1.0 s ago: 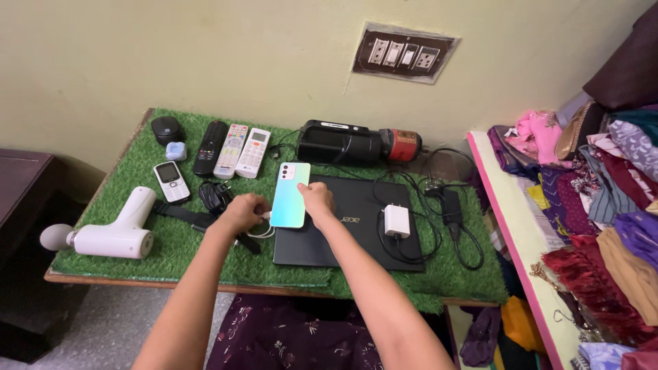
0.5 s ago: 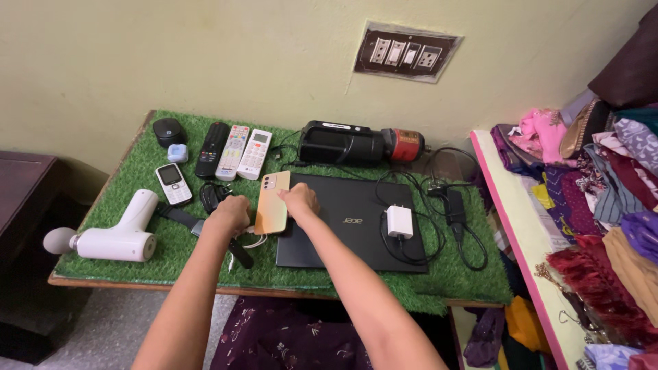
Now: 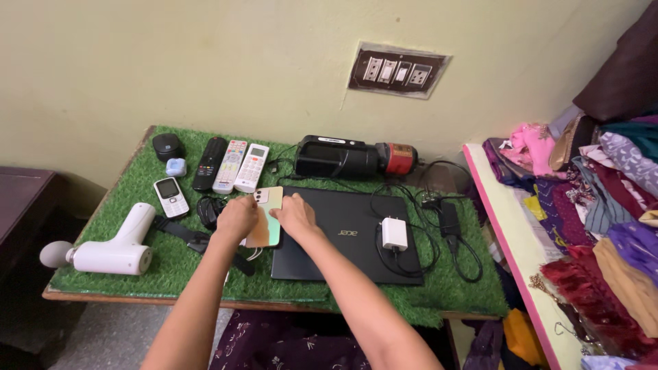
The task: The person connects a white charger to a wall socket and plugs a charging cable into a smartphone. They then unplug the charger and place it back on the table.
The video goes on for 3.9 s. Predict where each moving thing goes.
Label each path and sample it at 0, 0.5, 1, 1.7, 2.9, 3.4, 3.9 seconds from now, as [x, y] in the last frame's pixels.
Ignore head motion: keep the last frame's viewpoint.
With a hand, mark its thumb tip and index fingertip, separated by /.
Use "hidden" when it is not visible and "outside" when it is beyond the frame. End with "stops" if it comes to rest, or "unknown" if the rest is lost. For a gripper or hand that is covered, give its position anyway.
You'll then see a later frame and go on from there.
iridescent smartphone: [265, 216] [272, 230] [272, 230] [272, 230] hidden hidden hidden
left hand: [253, 208]/[253, 207] [283, 188]/[268, 167] [318, 172]/[304, 150] [336, 169]/[323, 145] [343, 151]/[330, 127] stops
right hand: [270, 212]/[281, 207] [315, 193]/[324, 175] [329, 180]/[345, 155] [338, 169]/[355, 144] [353, 151]/[369, 129] stops

